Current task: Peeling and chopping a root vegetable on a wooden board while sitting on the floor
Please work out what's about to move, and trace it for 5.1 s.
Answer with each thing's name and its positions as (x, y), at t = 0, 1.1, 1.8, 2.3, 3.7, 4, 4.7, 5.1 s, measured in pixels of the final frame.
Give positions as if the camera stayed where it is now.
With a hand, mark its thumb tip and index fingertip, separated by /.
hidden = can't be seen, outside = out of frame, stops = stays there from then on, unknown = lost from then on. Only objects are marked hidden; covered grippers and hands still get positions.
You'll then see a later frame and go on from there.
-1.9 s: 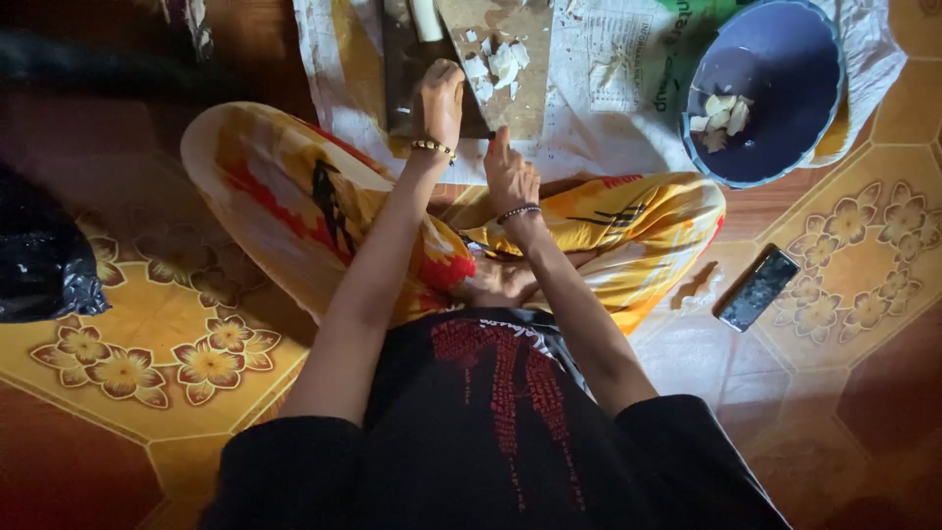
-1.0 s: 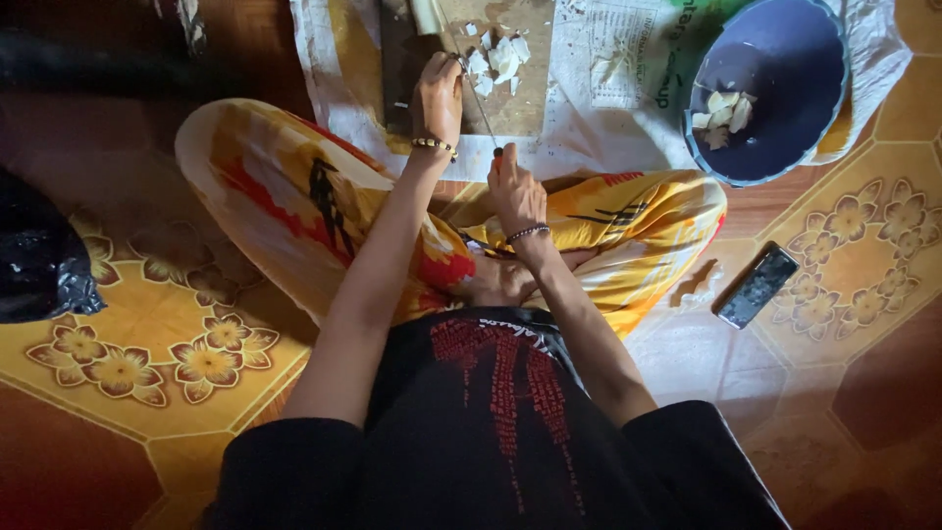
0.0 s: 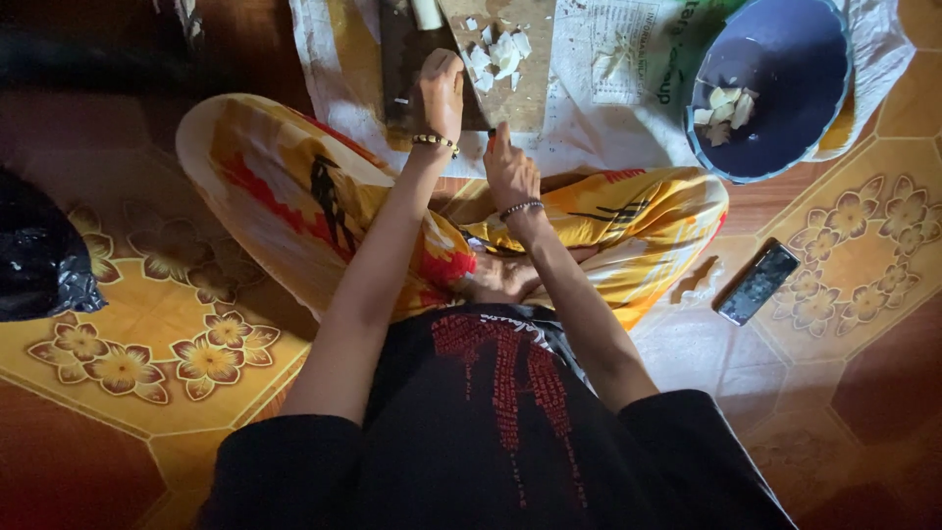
kitchen knife with red and black handle: (475, 97) (481, 113) (506, 99) (536, 95) outside (681, 20) (500, 85) (516, 94)
pile of white vegetable slices: (499, 56) (499, 56) (499, 56) (503, 60) outside hidden hidden hidden
left hand: (458, 79)/(461, 65) (457, 76)/(458, 62) (455, 70)/(463, 57) (482, 92)/(463, 17) outside unknown
right hand: (490, 148)/(506, 124) (493, 161)/(508, 145) (513, 139)/(521, 135) (539, 130)/(553, 116) outside (671, 62)/(673, 65) (520, 134)/(523, 97) (523, 142)/(528, 104)

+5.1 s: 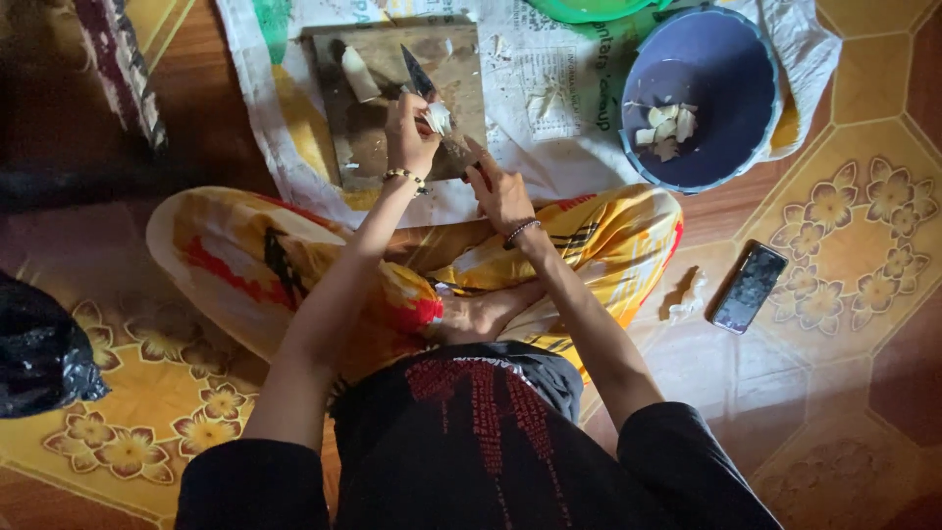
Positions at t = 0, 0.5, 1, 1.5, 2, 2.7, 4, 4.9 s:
kitchen knife with red and black handle: (455, 132) outside (666, 30) (556, 137) (436, 150) (452, 132) (432, 117) (434, 132)
peeled white root vegetable: (361, 75) (361, 75) (361, 75) (342, 59) (354, 102) (408, 116) stops
right hand: (471, 173)/(468, 139) (600, 13)/outside (664, 57)/(688, 17) (564, 174)/(562, 170) (460, 178)/(465, 154) (474, 168)/(475, 140) (450, 155)/(457, 135) (453, 170)/(462, 150)

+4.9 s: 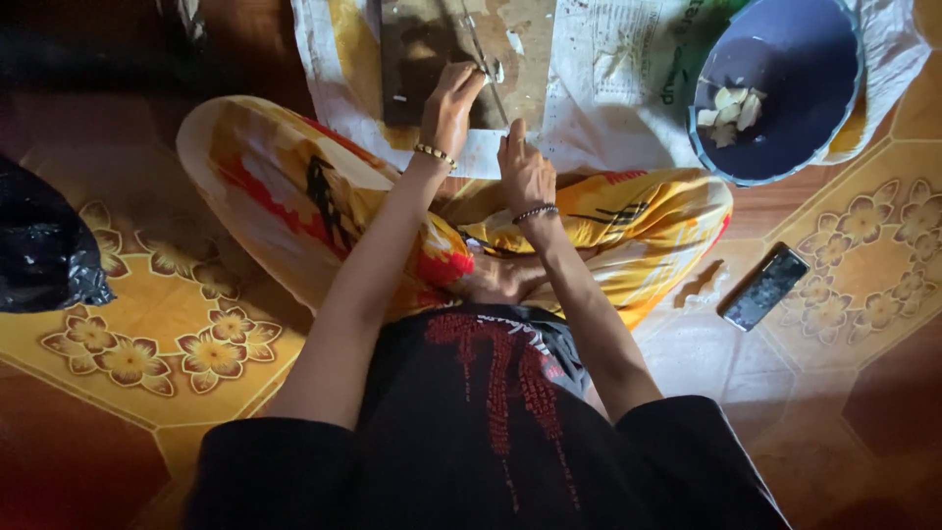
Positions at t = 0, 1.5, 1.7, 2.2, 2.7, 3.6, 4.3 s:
kitchen knife with red and black handle: (496, 96) (495, 99) (487, 77) (494, 100) stops

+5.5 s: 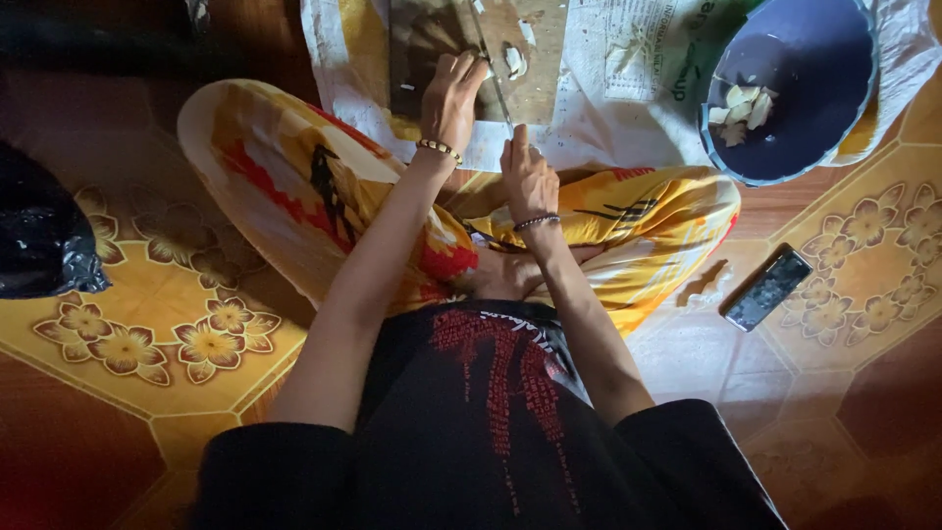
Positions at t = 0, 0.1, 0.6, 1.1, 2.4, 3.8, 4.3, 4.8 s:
kitchen knife with red and black handle: (502, 97) (499, 95) (496, 74) (489, 77) (506, 88) (491, 91) (499, 104) (493, 76)
right hand: (508, 145)/(526, 122) (506, 145)/(522, 121) (502, 122)/(517, 105) (495, 122)/(510, 99) (514, 136)/(530, 114) (502, 144)/(517, 120) (506, 150)/(517, 131) (498, 126)/(516, 102)

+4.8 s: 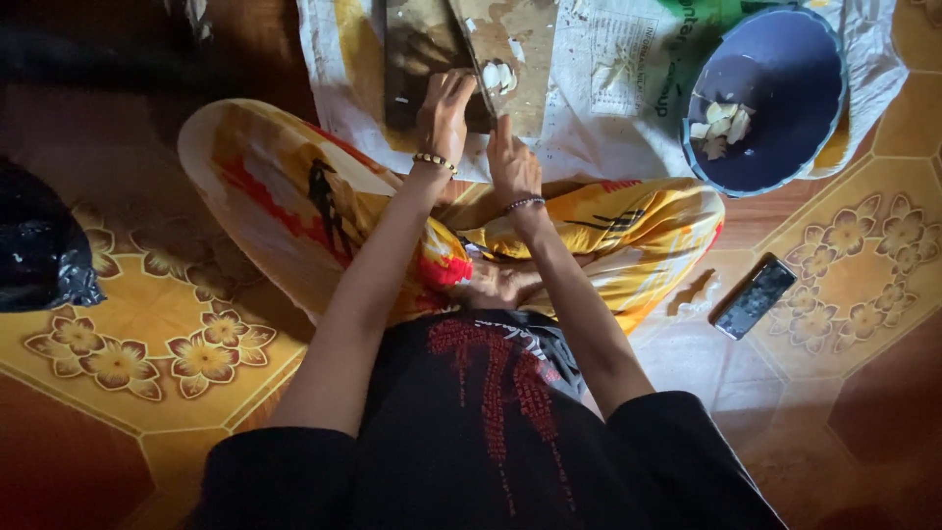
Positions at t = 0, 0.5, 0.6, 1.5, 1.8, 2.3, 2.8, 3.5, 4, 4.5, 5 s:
kitchen knife with red and black handle: (486, 91) (486, 98) (489, 100) (498, 108) (491, 114) (491, 115) (478, 90) (478, 105) (487, 116) (503, 102) (513, 104)
left hand: (461, 102)/(476, 79) (465, 101)/(479, 81) (468, 101)/(480, 81) (465, 99)/(478, 78) (463, 100)/(479, 75) (465, 98)/(474, 77) (463, 99)/(474, 81) (462, 100)/(475, 77) (463, 98)/(474, 74) (457, 98)/(468, 61) (444, 89)/(457, 62)
right hand: (490, 139)/(508, 117) (487, 153)/(505, 126) (491, 152)/(504, 133) (503, 157)/(518, 135) (495, 158)/(507, 139) (499, 160)/(512, 137) (486, 139)/(502, 113) (485, 155)/(503, 128) (495, 164)/(508, 141) (513, 149)/(521, 144) (513, 145)/(521, 139)

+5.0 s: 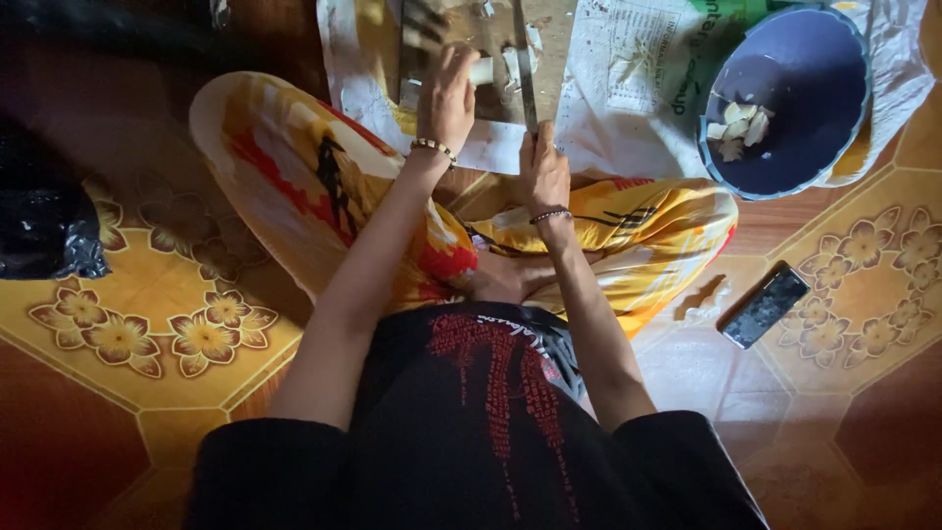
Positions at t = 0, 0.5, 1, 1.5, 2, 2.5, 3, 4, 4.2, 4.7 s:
kitchen knife with red and black handle: (528, 97) (541, 106) (509, 117) (499, 113) (505, 103) (496, 89) (503, 106) (497, 93) (506, 95) (496, 101)
left hand: (460, 80)/(474, 52) (462, 86)/(465, 57) (477, 83)/(488, 72) stops
right hand: (527, 139)/(535, 133) (533, 147)/(543, 154) (512, 158)/(525, 158) (499, 153)/(521, 142) (510, 144)/(529, 134) (499, 130)/(520, 116) (506, 149)/(527, 135) (501, 137)/(522, 121) (510, 140)/(529, 127) (498, 144)/(519, 125)

